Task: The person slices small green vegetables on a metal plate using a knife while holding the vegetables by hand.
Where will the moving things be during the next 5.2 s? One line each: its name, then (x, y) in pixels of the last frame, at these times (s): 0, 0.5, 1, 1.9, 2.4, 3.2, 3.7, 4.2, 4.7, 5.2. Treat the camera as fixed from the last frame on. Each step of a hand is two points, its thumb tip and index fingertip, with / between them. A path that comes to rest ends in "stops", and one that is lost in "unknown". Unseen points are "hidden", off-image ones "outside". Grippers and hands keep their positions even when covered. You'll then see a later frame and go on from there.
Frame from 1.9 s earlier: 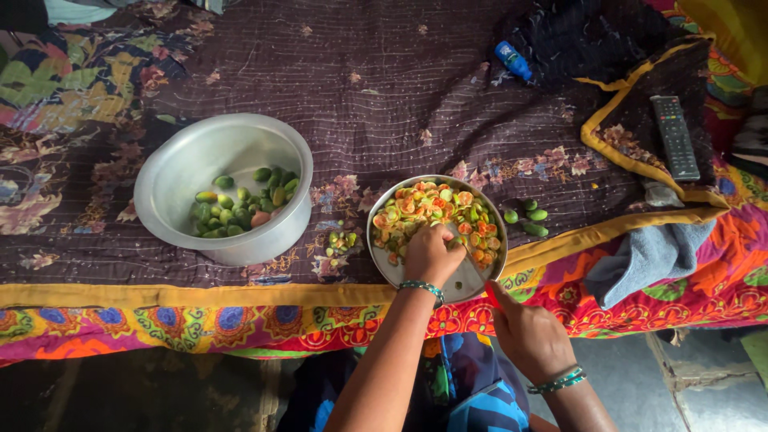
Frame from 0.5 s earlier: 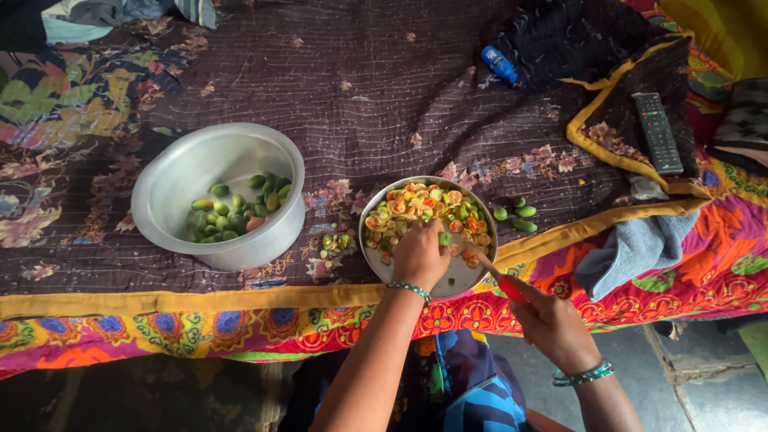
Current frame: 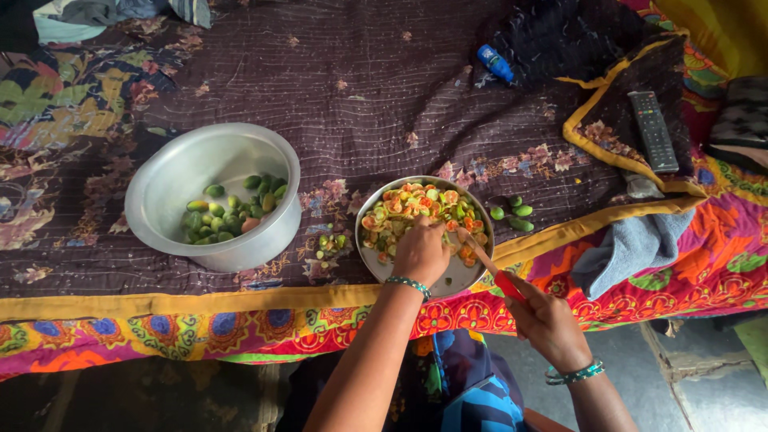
red-handled knife: (491, 266) (489, 266) (481, 273) (486, 267) (472, 270) (467, 269) (472, 278) (476, 274) (467, 269) (462, 267)
right hand: (507, 303)/(504, 273) (507, 303)/(506, 273) (498, 306)/(491, 275) (500, 299)/(496, 270) (485, 305)/(483, 271) (474, 303)/(473, 268) (482, 311)/(480, 278) (488, 307)/(484, 274) (478, 300)/(476, 271) (476, 299)/(472, 272)

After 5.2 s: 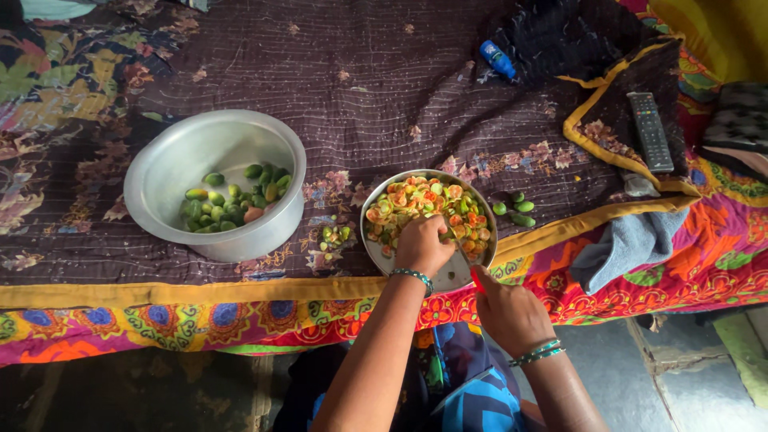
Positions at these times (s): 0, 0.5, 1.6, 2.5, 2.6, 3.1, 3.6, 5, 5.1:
red-handled knife: (467, 259) (467, 264) (482, 271) (483, 262) (483, 261) (481, 251) (485, 255) (471, 255) (471, 255)
right hand: (481, 291)/(477, 264) (480, 296)/(476, 266) (498, 305)/(493, 274) (501, 296)/(495, 268) (498, 297)/(494, 267) (493, 286)/(498, 260) (498, 288)/(502, 267) (484, 292)/(482, 258) (485, 293)/(480, 258)

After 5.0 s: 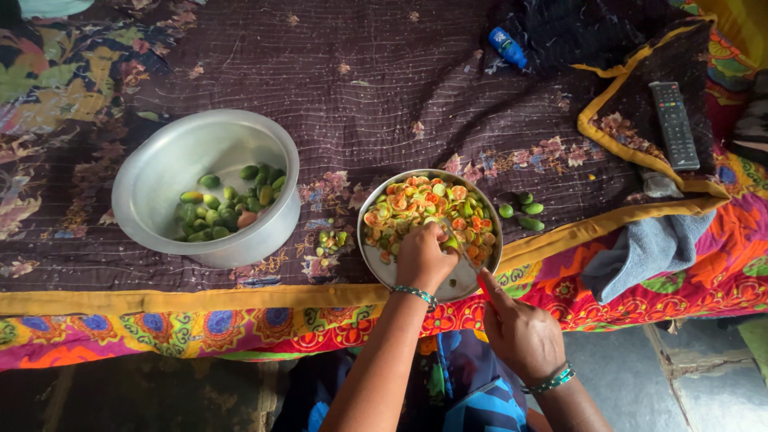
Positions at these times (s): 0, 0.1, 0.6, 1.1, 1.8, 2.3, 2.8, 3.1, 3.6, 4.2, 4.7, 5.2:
red-handled knife: (474, 266) (474, 266) (473, 267) (471, 270) (470, 272) (470, 275) (469, 276) (465, 270) (468, 277) (475, 284) stops
right hand: (487, 306)/(485, 269) (487, 306)/(484, 270) (489, 305)/(485, 271) (483, 308)/(480, 273) (481, 312)/(478, 278) (476, 315)/(477, 282) (479, 314)/(477, 282) (476, 308)/(474, 277) (480, 318)/(478, 285) (490, 325)/(486, 294) stops

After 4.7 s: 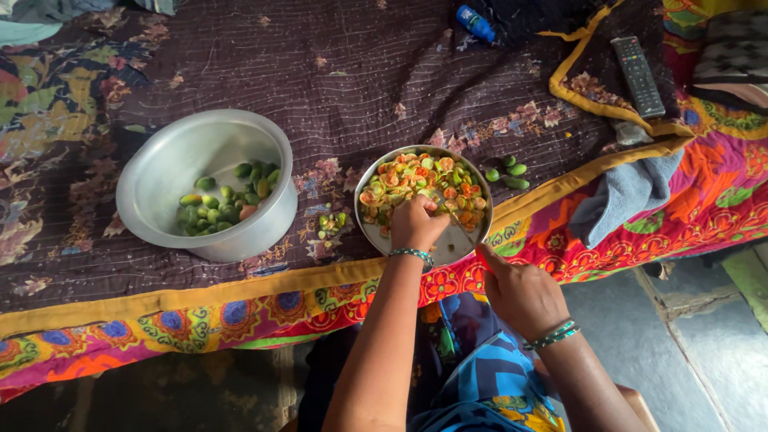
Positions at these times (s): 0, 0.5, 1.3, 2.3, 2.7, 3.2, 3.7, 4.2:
right hand: (489, 272)/(482, 243) (492, 276)/(484, 247) (507, 279)/(491, 246) (507, 270)/(497, 234) (505, 270)/(497, 240) (508, 266)/(500, 238) (501, 269)/(493, 240) (501, 264)/(495, 237)

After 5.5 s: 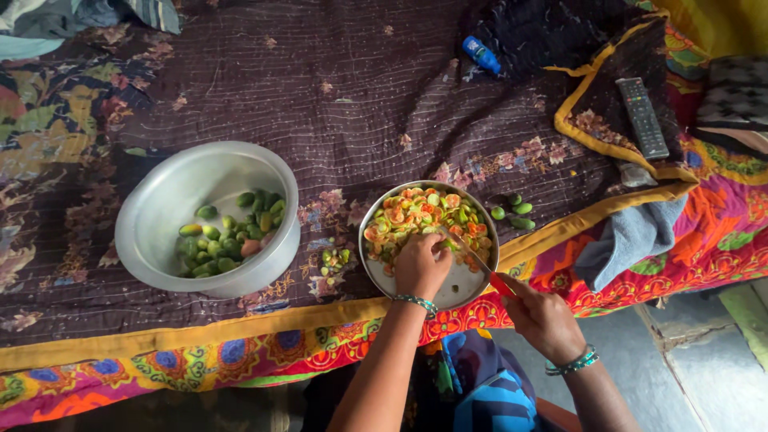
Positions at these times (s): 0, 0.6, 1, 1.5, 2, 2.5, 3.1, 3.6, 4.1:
red-handled knife: (485, 266) (477, 275) (474, 272) (475, 280) (489, 278) (481, 281) (481, 277) (490, 284) (491, 284)
right hand: (507, 302)/(502, 273) (496, 312)/(491, 280) (490, 311)/(487, 279) (488, 314)/(486, 283) (508, 318)/(502, 284) (499, 317)/(493, 287) (500, 313)/(493, 284) (512, 318)/(500, 289) (519, 322)/(507, 289)

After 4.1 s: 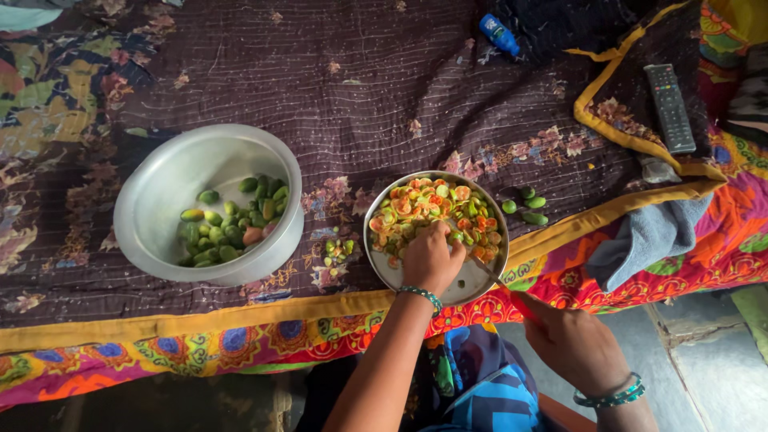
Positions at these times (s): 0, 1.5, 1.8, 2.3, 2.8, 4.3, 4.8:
red-handled knife: (498, 282) (494, 265) (489, 273) (484, 258) (481, 259) (478, 266) (479, 272)
right hand: (526, 322)/(515, 288) (509, 303)/(505, 271) (504, 306)/(503, 274) (497, 288)/(497, 261) (494, 290)/(491, 262) (490, 300)/(489, 270) (495, 310)/(492, 280)

